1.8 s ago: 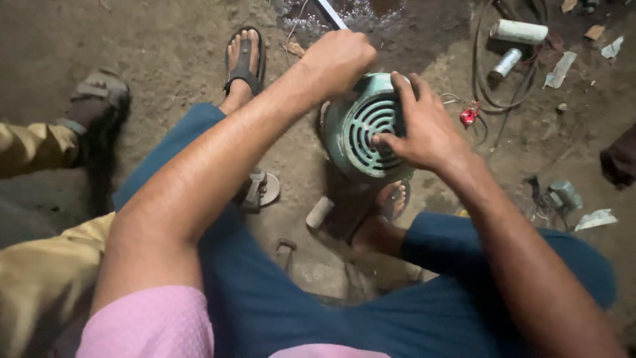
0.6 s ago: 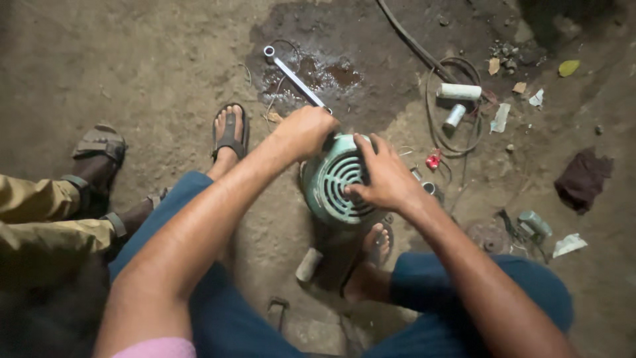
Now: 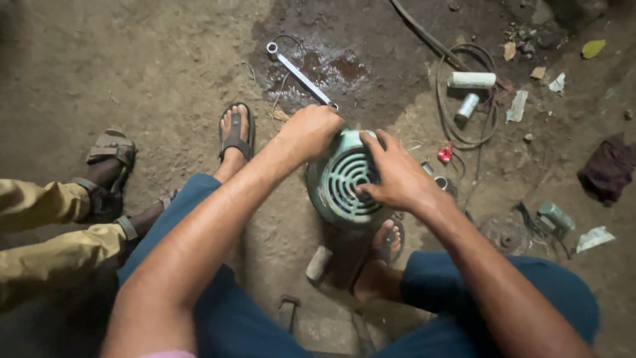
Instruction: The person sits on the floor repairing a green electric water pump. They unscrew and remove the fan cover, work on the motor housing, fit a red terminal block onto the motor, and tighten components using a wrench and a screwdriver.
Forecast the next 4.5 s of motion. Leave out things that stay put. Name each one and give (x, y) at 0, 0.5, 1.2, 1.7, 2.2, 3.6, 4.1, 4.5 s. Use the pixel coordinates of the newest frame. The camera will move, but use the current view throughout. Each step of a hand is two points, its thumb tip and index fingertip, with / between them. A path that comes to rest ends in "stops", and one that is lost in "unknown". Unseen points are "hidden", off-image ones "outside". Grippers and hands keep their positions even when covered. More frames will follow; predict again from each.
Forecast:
left hand: (330, 141)/(332, 133) (323, 142)/(330, 132) (327, 144)/(329, 136) (327, 143)/(329, 132) (325, 141)/(327, 132) (318, 128)/(320, 123) (320, 135)/(325, 127) (315, 138)/(318, 127)
right hand: (360, 193)/(364, 131) (357, 191)/(360, 131) (364, 199)/(368, 138) (364, 196)/(366, 134) (364, 194)/(364, 131) (349, 187)/(353, 127) (373, 170)/(374, 125) (555, 225)/(565, 219)

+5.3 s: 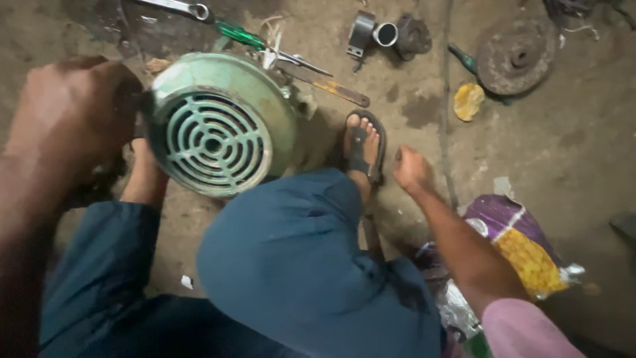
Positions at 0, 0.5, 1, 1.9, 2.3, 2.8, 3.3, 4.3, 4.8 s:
green electric water pump: (223, 127) (223, 129) (231, 105) stops
left hand: (135, 95)/(129, 92) (148, 107)/(151, 86) (144, 129)/(144, 122) (245, 164)/(242, 158) (248, 165)/(237, 157) (246, 178)/(230, 180) (254, 176)/(242, 174) (247, 175)/(228, 169) (249, 179)/(230, 173)
right hand: (396, 160)/(397, 154) (401, 160)/(400, 154) (523, 57)/(523, 34) (249, 188)/(241, 193) (249, 187)/(234, 184) (242, 190)/(225, 180) (230, 171)/(215, 158) (236, 158)/(226, 133) (235, 153)/(224, 131)

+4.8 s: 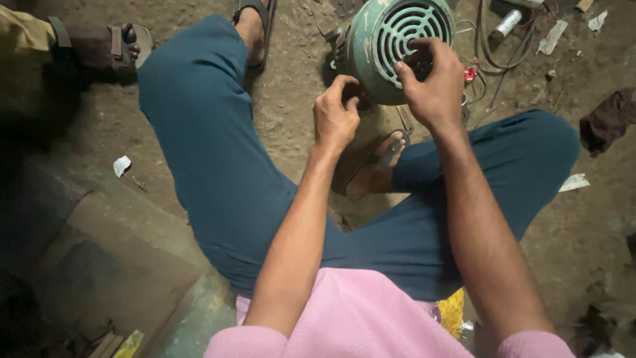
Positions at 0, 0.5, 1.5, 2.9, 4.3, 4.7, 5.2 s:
left hand: (358, 98)/(355, 82) (358, 93)/(354, 84) (362, 94)/(352, 78) (365, 92)/(353, 69) (354, 89)/(347, 70) (357, 93)/(351, 85) (355, 90)/(352, 84)
right hand: (399, 65)/(413, 46) (399, 64)/(413, 45) (401, 61)/(415, 41) (403, 60)/(416, 42) (404, 63)/(418, 48) (424, 56)/(431, 49) (455, 58)/(459, 52)

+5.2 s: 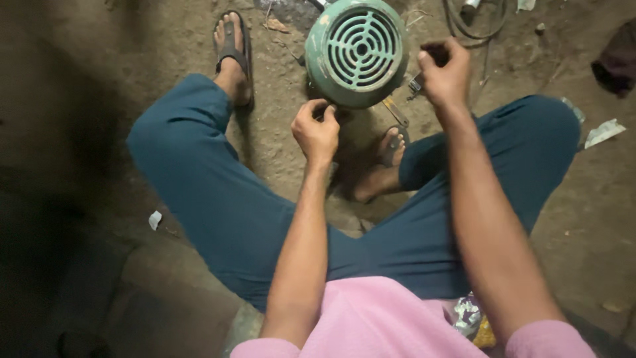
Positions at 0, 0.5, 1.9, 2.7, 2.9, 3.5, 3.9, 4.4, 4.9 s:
left hand: (330, 106)/(325, 102) (324, 109)/(315, 102) (316, 110)/(309, 105) (247, 113)/(225, 119) (266, 104)/(247, 91) (302, 20)/outside outside outside (295, 8)/outside
right hand: (416, 51)/(420, 44) (408, 64)/(410, 56) (405, 57)/(407, 49) (397, 63)/(396, 49) (399, 61)/(399, 51) (412, 58)/(416, 56) (419, 51)/(422, 46) (418, 50)/(422, 45) (411, 55)/(413, 50)

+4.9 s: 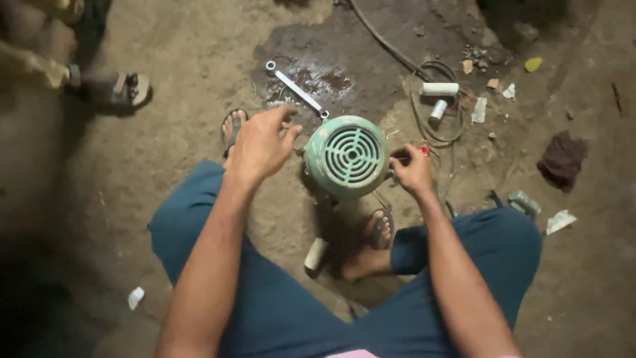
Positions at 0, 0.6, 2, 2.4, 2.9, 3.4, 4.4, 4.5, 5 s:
left hand: (299, 129)/(294, 112) (307, 130)/(302, 115) (300, 129)/(296, 113) (294, 125)/(287, 96) (306, 124)/(297, 97) (306, 122)/(296, 101) (315, 128)/(313, 124) (316, 124)/(315, 120) (315, 130)/(317, 125)
right hand: (390, 158)/(392, 154) (387, 158)/(389, 154) (390, 158)/(391, 154) (391, 159)/(395, 156) (410, 177)/(398, 158) (409, 179)/(398, 153) (396, 154)/(396, 152) (390, 153)/(392, 152) (388, 162)/(392, 163)

